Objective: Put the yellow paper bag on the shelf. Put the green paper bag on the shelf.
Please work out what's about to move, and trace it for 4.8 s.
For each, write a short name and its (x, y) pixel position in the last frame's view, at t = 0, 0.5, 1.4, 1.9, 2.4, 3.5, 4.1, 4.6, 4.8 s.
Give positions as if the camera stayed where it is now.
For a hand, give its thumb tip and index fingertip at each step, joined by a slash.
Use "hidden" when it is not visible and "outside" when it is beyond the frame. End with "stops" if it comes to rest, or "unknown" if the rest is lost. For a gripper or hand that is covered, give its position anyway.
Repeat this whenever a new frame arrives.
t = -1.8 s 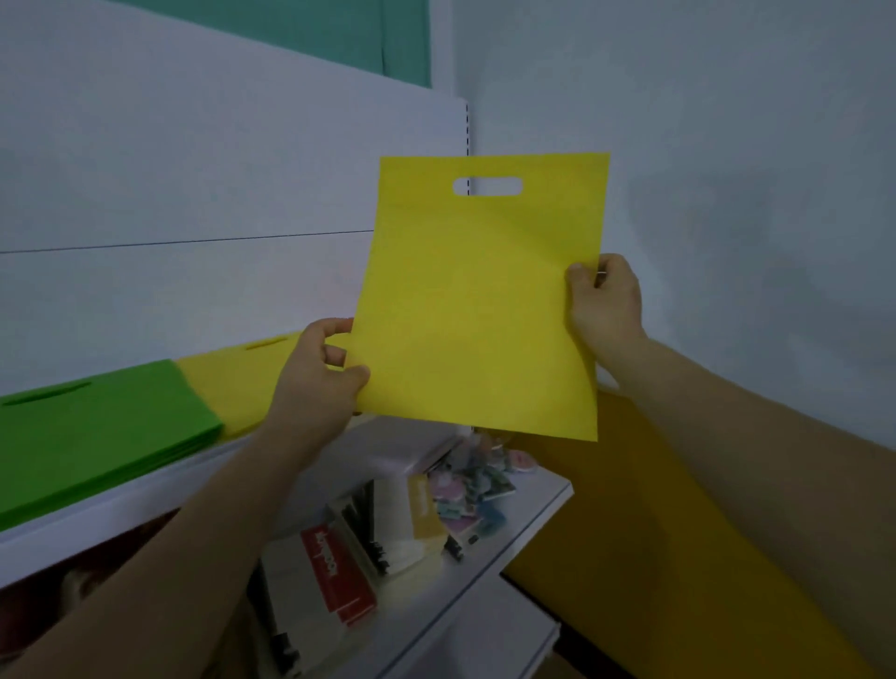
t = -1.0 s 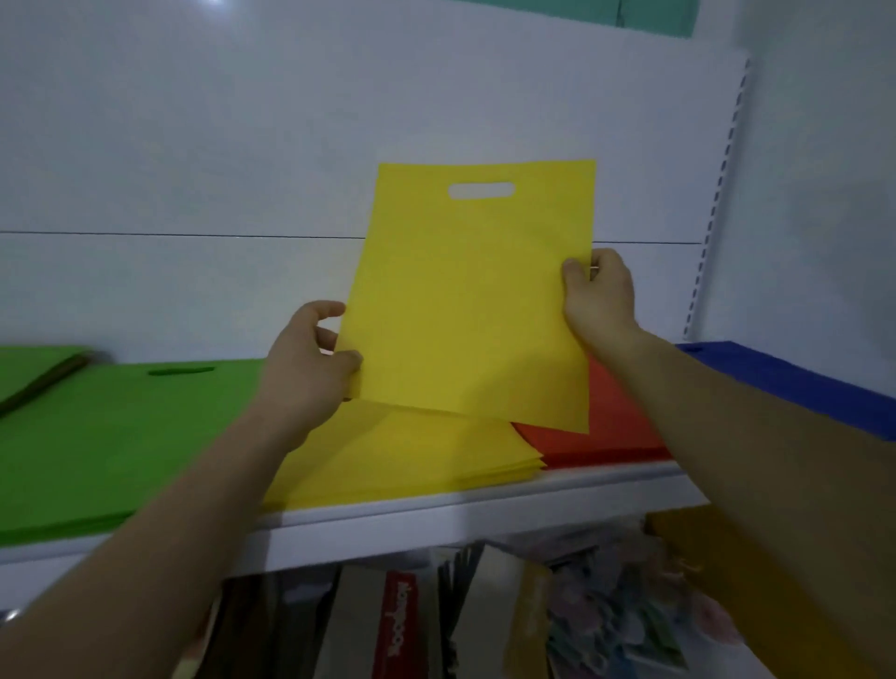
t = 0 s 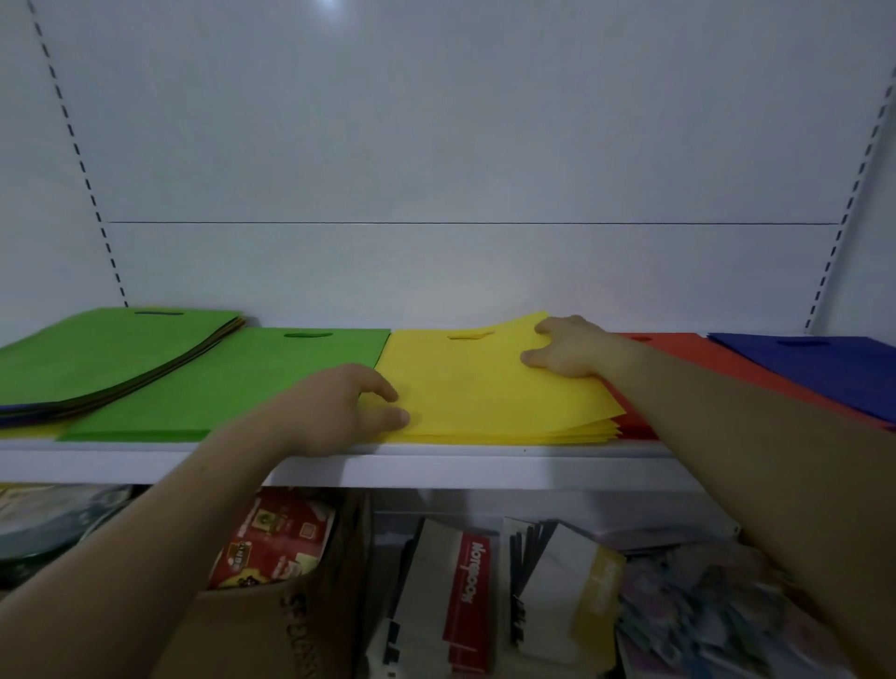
yellow bag with cut-out handle: (479, 375) (482, 379) (572, 363) stops
green bag with cut-out handle: (105, 353) (105, 353) (105, 353) (105, 353) (98, 363) (96, 334) outside outside (4, 278)
left hand: (410, 414)/(396, 397) (406, 430)/(403, 399) (72, 406)/(84, 359) (2, 370)/(15, 336) outside outside outside outside outside
right hand: (519, 353)/(538, 323) (496, 374)/(515, 361) (225, 338)/(267, 314) (156, 327)/(199, 304) (134, 329)/(181, 308) (164, 285)/(184, 286) (71, 211)/(80, 207) (95, 229)/(111, 226) (131, 223)/(157, 224)

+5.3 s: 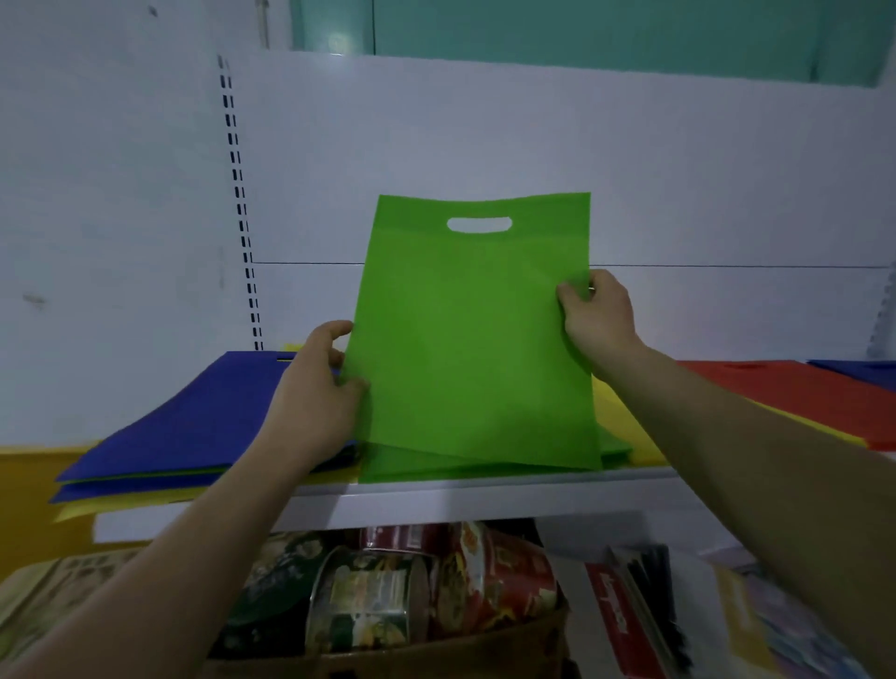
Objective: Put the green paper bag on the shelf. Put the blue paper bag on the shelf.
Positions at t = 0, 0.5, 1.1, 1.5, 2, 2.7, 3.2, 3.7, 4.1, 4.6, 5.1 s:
green bag with cut-out handle: (476, 336) (494, 390) (487, 413) (487, 413) (464, 415) stops
blue bag with cut-out handle: (203, 417) (203, 417) (203, 417) (203, 417) (203, 417) (265, 408) (279, 407) (251, 364) (288, 418) (672, 590) outside
left hand: (355, 373)/(353, 320) (385, 415)/(382, 387) (445, 475)/(422, 429) (443, 471)/(426, 434) (381, 433)/(363, 399) (128, 411)/(142, 411) (150, 442)/(151, 427) (118, 400)/(111, 360) (134, 414)/(145, 343) (443, 524)/(474, 441) outside
right hand: (564, 279)/(565, 277) (543, 338)/(543, 334) (507, 398)/(516, 390) (512, 400)/(523, 394) (448, 373)/(459, 352) (319, 390)/(360, 385) (367, 379)/(368, 375) (342, 295)/(331, 297) (449, 329)/(439, 330) outside outside

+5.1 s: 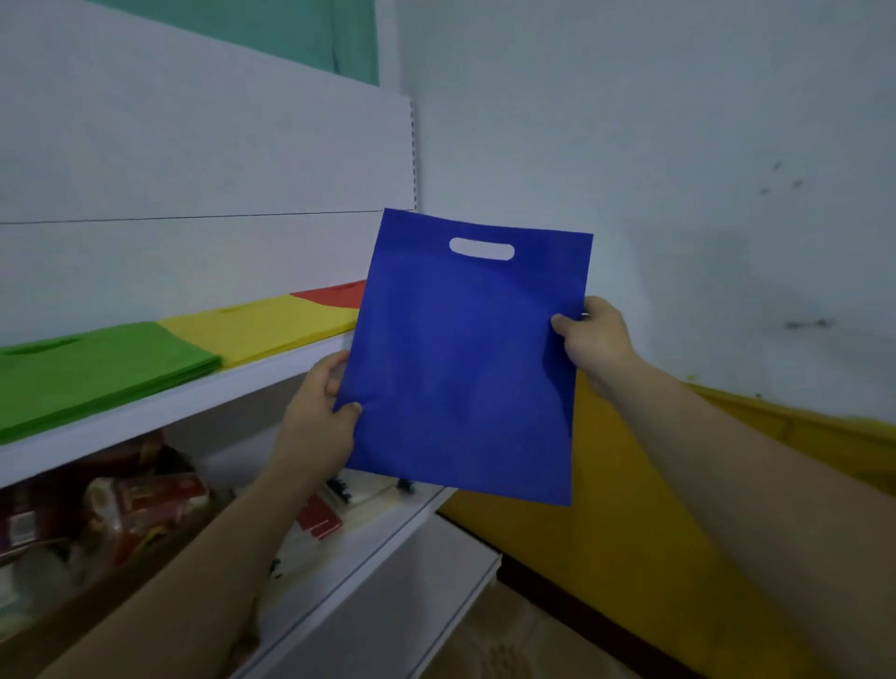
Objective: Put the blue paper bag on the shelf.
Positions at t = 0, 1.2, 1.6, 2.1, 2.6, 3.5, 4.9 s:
blue bag with cut-out handle: (465, 357) (524, 249) (504, 245) (482, 254) (475, 270) (474, 269) hidden
left hand: (352, 397)/(354, 348) (469, 277)/(463, 252) (456, 270)/(449, 245) (454, 271)/(437, 258) (472, 292)/(442, 286) (481, 286)/(450, 280) (205, 403)/(114, 381)
right hand: (559, 311)/(558, 300) (566, 227)/(566, 223) (527, 221)/(527, 218) (494, 229)/(497, 220) (462, 263)/(460, 256) (452, 270)/(450, 269) (146, 349)/(117, 328)

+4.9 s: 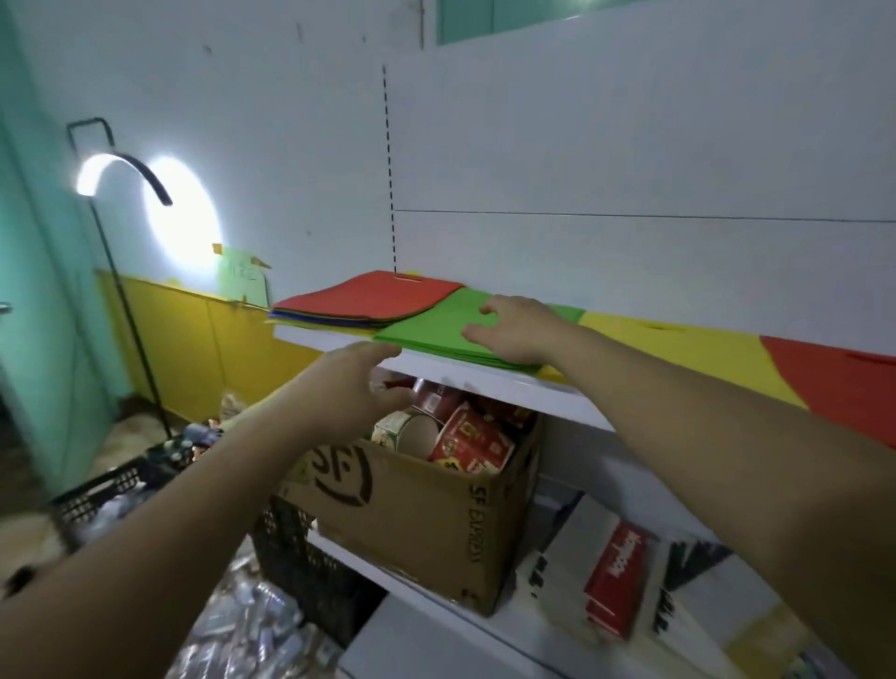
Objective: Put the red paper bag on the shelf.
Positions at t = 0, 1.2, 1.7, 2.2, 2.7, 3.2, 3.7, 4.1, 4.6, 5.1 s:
red bag with cut-out handle: (371, 295) (371, 295) (370, 300) (375, 302) (370, 297) (356, 246) (353, 248) (390, 268) (582, 331) outside
left hand: (420, 387)/(404, 338) (338, 293)/(339, 273) (322, 299)/(325, 296) (324, 299)/(326, 295) (321, 298)/(324, 296) (308, 283)/(309, 254) (303, 277)/(303, 237) (341, 298)/(344, 255) (464, 369)/(480, 303) (753, 520)/(796, 421)
right hand: (459, 327)/(480, 304) (392, 286)/(420, 280) (399, 295)/(435, 289) (425, 292)/(445, 291) (419, 279)/(423, 281) (420, 222)/(414, 226) (430, 232)/(423, 237) (471, 254)/(472, 258) (786, 382)/(799, 381) unknown

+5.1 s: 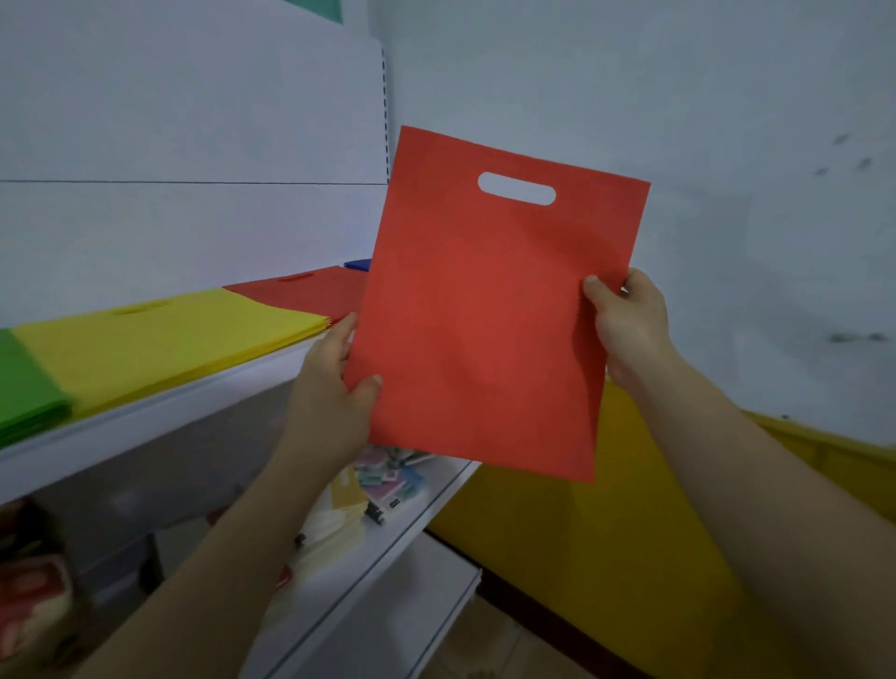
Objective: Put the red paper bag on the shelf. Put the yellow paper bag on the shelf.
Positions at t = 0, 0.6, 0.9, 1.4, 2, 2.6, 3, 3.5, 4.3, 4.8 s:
red bag with cut-out handle: (493, 305) (496, 248) (449, 240) (347, 251) (335, 304) (331, 305) (324, 307) (294, 295) stops
left hand: (373, 373)/(354, 307) (419, 288)/(404, 245) (389, 269)/(375, 228) (330, 267)/(306, 223) (372, 311)/(333, 298) (370, 310)/(335, 300) (369, 307)/(330, 297) (275, 316)/(223, 287) unknown
right hand: (588, 273)/(590, 276) (565, 223)/(569, 220) (505, 213)/(506, 212) (395, 212)/(390, 211) (358, 259)/(358, 240) (362, 280)/(360, 281) (354, 275)/(350, 274) (265, 274)/(256, 259) outside outside

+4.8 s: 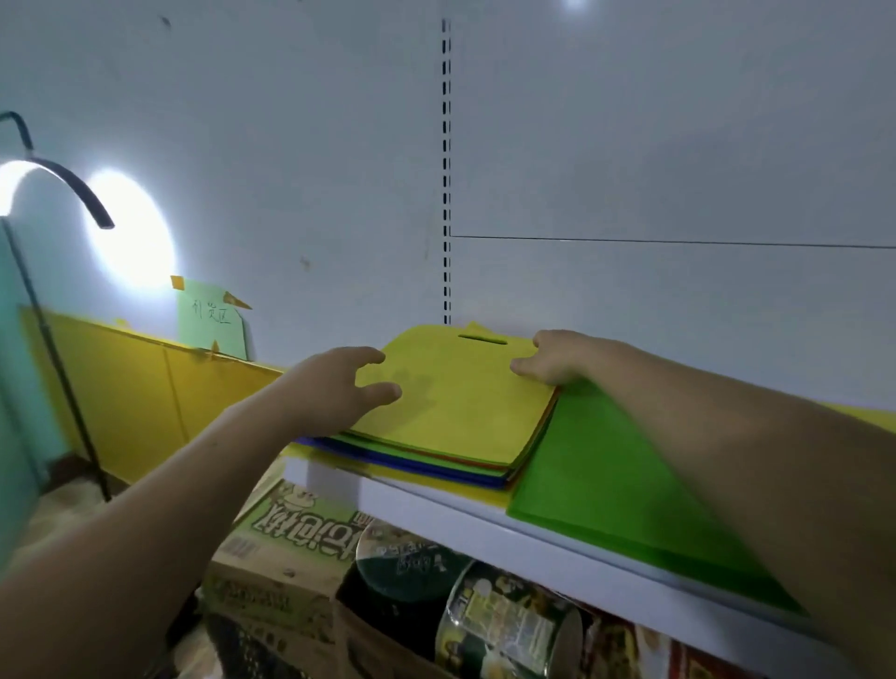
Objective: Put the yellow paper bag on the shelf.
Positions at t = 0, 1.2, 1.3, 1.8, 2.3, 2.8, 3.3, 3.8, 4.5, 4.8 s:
yellow bag with cut-out handle: (448, 392) (446, 388) (448, 381) (408, 303) (399, 313) (851, 584) hidden hidden outside outside
left hand: (402, 384)/(386, 350) (386, 394)/(377, 374) (385, 394)/(376, 373) (361, 375)/(340, 313) (316, 349)/(308, 283) (521, 503)/(531, 387) unknown
right hand: (509, 359)/(540, 346) (527, 337)/(557, 333) (529, 335)/(554, 335) (504, 249)/(529, 201) (566, 266)/(622, 205) unknown

